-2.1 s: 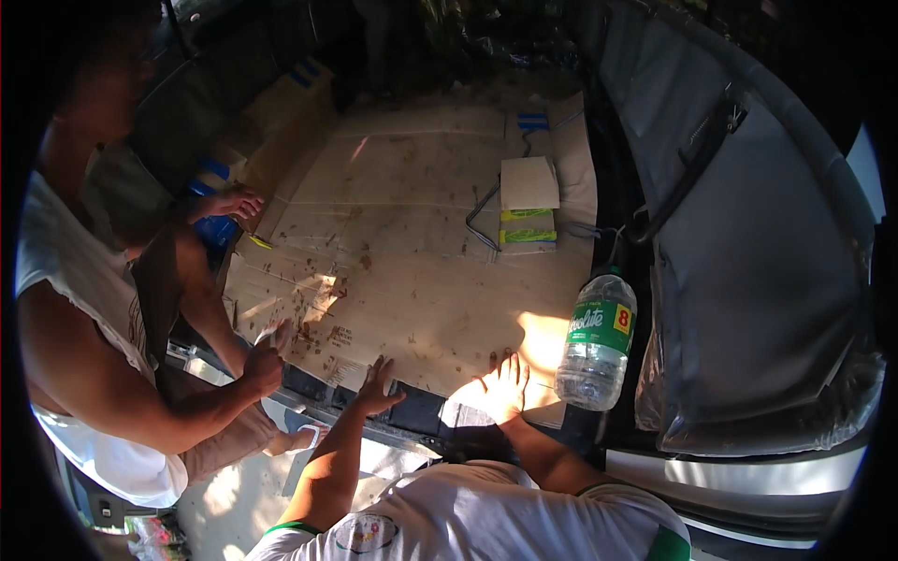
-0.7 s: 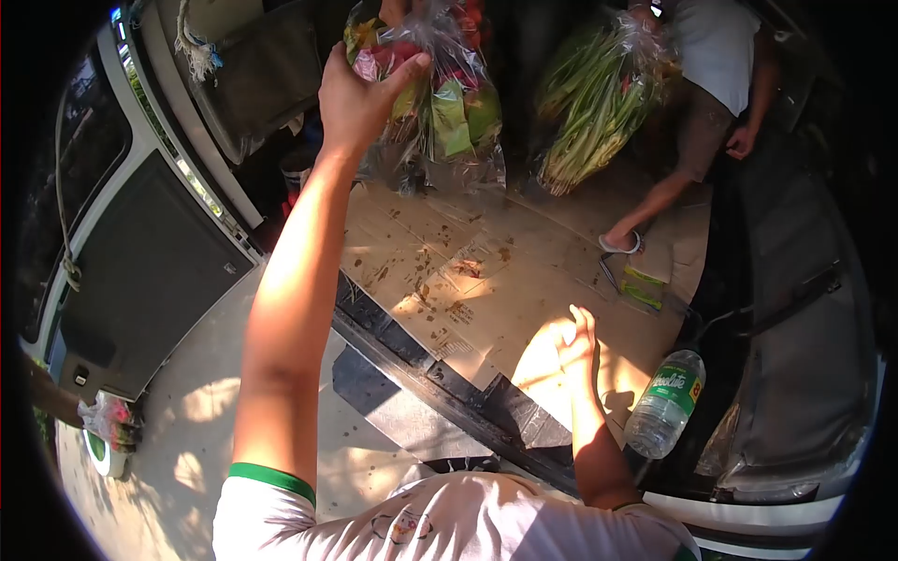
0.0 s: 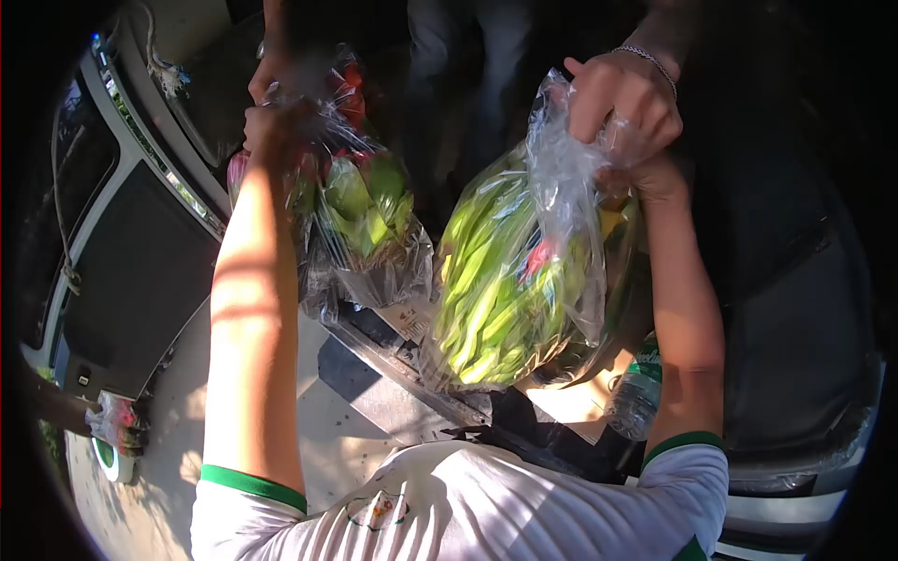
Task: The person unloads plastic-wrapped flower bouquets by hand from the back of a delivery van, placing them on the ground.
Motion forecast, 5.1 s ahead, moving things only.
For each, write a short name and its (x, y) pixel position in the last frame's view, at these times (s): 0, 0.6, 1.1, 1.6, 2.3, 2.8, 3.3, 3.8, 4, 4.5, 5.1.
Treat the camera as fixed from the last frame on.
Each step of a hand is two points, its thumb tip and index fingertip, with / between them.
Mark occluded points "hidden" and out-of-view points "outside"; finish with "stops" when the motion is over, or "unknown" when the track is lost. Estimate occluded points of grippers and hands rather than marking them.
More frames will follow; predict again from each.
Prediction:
wrapped bunch of red and pink flowers: (344, 196) (331, 243) (342, 322) (300, 464) (187, 558) (136, 525) (108, 462) (121, 408) (117, 406) (113, 375) (113, 375)
wrapped leafy bunch with yellow flowers: (530, 259) (534, 380) (530, 401) (515, 463) (240, 470) (190, 461) (147, 422) (145, 385) (138, 384) (126, 375) (126, 375)
small sleeved pink-flowered plant: hidden hidden hidden hidden hidden hidden hidden hidden hidden (152, 440) (190, 456)
left hand: (308, 108)/(260, 116) (261, 164)/(252, 166) (275, 245)/(234, 244) (212, 458)/(211, 444) (182, 534)/(172, 529) (150, 524)/(146, 523) (128, 470)/(124, 470) (136, 416)/(131, 418) (135, 426)/(134, 433) (145, 433)/(139, 434) (133, 449)/(123, 446)
right hand: (589, 167)/(578, 101) (579, 268)/(578, 220) (591, 244)/(596, 203) (594, 304)/(581, 286) (234, 418)/(226, 385) (188, 435)/(181, 424) (145, 403)/(138, 391) (147, 372)/(141, 360) (143, 380)/(138, 359) (138, 406)/(136, 379) (193, 457)/(198, 453)

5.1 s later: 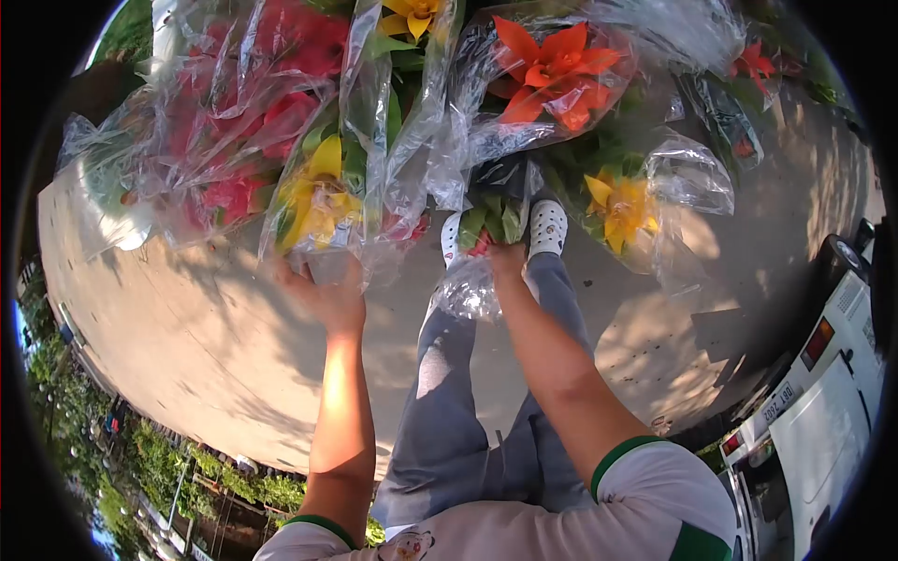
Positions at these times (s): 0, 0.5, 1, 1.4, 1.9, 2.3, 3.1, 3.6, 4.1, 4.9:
single sleeved long-leaf plant: (723, 123) (723, 123) (699, 99) (789, 121) (808, 76) (779, 30) hidden hidden hidden hidden
single sleeved red-flowered plant: hidden hidden (678, 16) (678, 16) outside outside hidden hidden hidden hidden
small sleeved pink-flowered plant: (484, 238) (465, 175) hidden hidden hidden (556, 133) hidden hidden hidden hidden
left hand: (347, 256)/(283, 247) (440, 189)/(433, 183) (389, 265)/(361, 257) (699, 63)/(688, 20) outside outside (717, 352)/(714, 341) (756, 364)/(754, 361) (767, 462)/(768, 463) (801, 435)/(805, 435)
right hand: (487, 241)/(505, 237) (486, 198)/(498, 174) (703, 124)/(699, 161) (759, 122)/(754, 121) (762, 52)/(756, 58) (754, 68)/(766, 71) (634, 409)/(634, 403) (652, 436)/(652, 431) (682, 412)/(681, 407) (773, 437)/(774, 435)

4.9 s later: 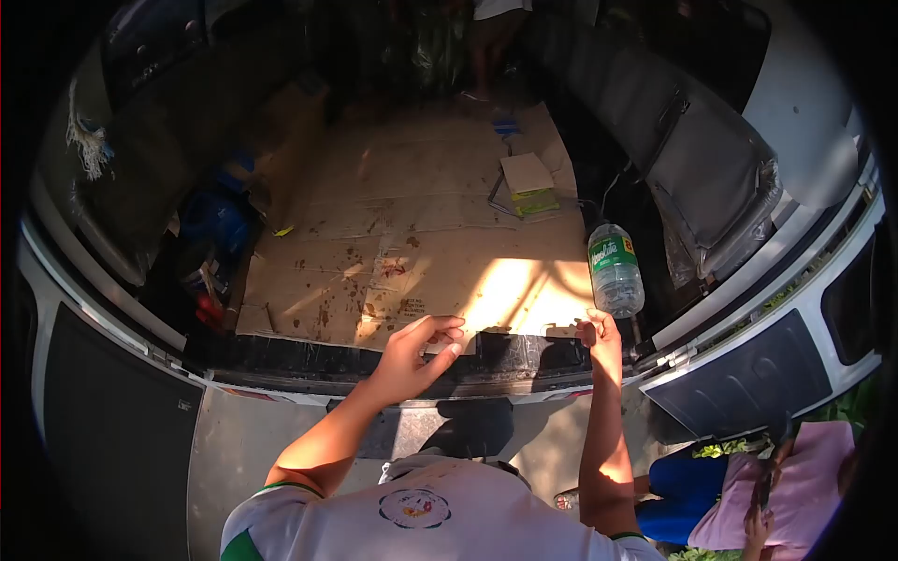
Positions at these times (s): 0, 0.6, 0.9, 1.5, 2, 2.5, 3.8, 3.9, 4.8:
wrapped leafy bunch with red flowers: hidden hidden hidden hidden hidden (388, 56) (361, 221) (373, 236) hidden
wrapped bunch of green leafy plants: hidden hidden hidden hidden hidden hidden (537, 207) (551, 204) (487, 450)
left hand: (458, 349)/(462, 324) (426, 362)/(422, 352) (409, 376)/(405, 370) (411, 353)/(408, 345) (392, 330)/(383, 320) (386, 186)/(336, 174) (306, 202)/(291, 189) (309, 216)/(293, 199) outside
right hand: (586, 321)/(588, 313) (554, 301)/(553, 298) (545, 298)/(541, 297) (573, 298)/(571, 297) (575, 288)/(572, 289) (573, 290)/(571, 291) (549, 87)/(569, 66) (573, 91)/(573, 76) (444, 313)/(387, 295)

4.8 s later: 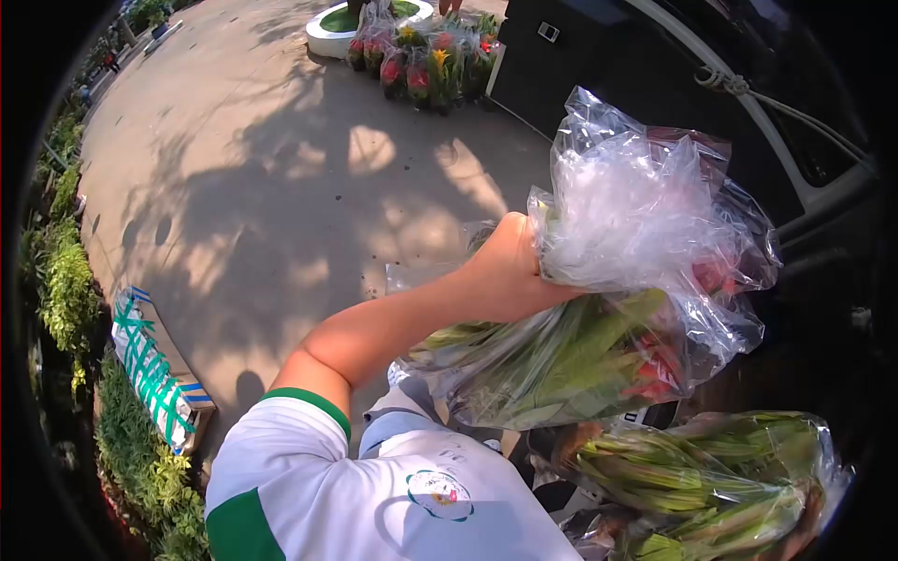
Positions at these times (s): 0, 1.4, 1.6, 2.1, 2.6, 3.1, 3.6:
wrapped leafy bunch with red flowers: (603, 302) (230, 82) (234, 64) (273, 32) (310, 39) (321, 37) (335, 20)
wrapped bunch of green leafy plants: (702, 484) (361, 4) outside (328, 12) (343, 45) (357, 32) (357, 32)
left hand: (585, 280)/(597, 243) (202, 92)/(197, 94) (207, 72)/(203, 74) (263, 45)/(259, 47) (305, 59)/(303, 58) (314, 52)/(304, 47) (349, 42)/(350, 35)
right hand: (786, 480)/(791, 461) outside outside (340, 7)/(344, 5) (357, 44)/(364, 36) (341, 37)/(358, 33) (318, 135)/(322, 146)

